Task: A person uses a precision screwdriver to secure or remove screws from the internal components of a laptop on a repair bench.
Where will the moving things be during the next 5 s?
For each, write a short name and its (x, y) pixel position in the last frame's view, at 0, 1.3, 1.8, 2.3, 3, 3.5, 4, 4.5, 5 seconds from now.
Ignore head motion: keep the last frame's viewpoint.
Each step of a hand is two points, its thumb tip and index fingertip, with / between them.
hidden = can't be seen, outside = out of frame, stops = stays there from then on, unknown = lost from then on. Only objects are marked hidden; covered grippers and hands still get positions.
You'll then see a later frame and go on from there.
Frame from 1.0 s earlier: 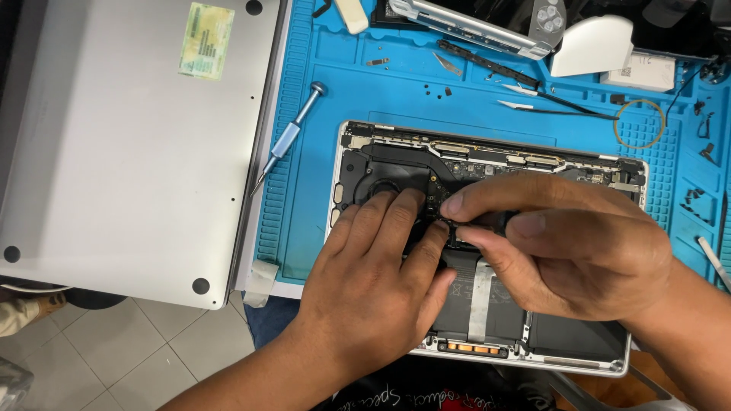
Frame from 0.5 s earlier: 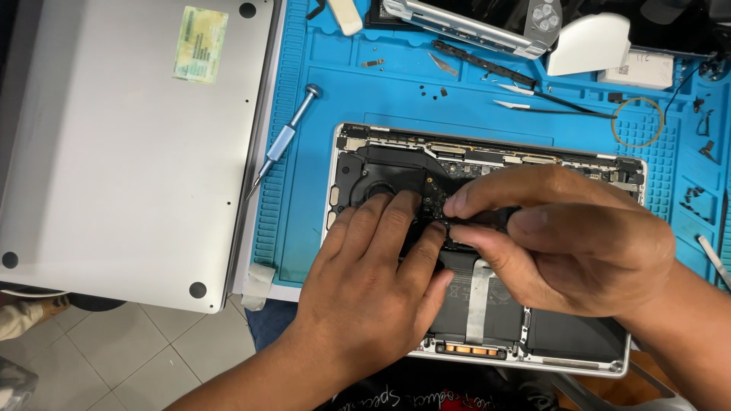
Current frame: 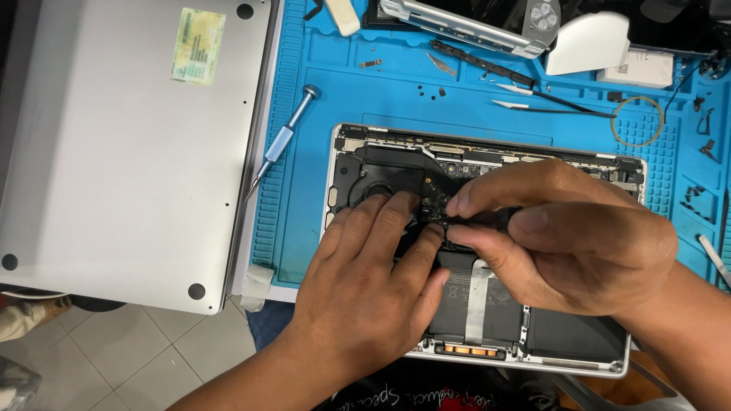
right hand: (462, 249)/(520, 227) (467, 251)/(528, 225) (466, 251)/(529, 224) (459, 252)/(515, 224) (454, 249)/(481, 204) (480, 251)/(523, 221) (481, 249)/(528, 218) (479, 244)/(535, 215) (483, 246)/(534, 214)

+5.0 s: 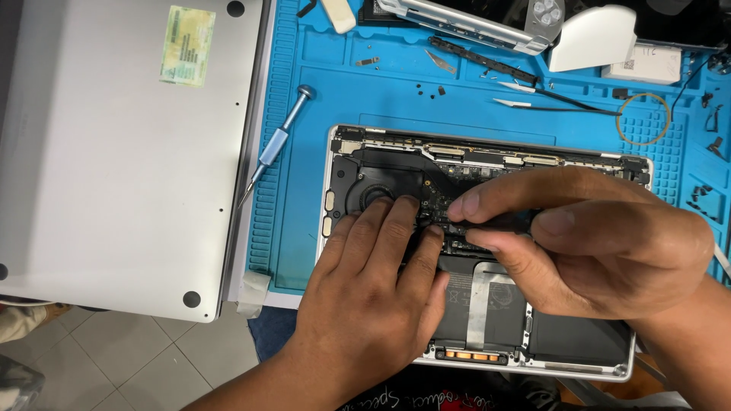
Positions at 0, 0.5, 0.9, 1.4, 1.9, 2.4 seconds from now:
black precision screwdriver: (503, 223) (491, 212) (495, 207) (497, 211) (491, 222) (484, 201)
right hand: (484, 255)/(539, 225) (469, 255)/(535, 212) (487, 240)/(532, 204) (481, 244)/(538, 213) (472, 254)/(528, 232) (478, 233)/(526, 186)

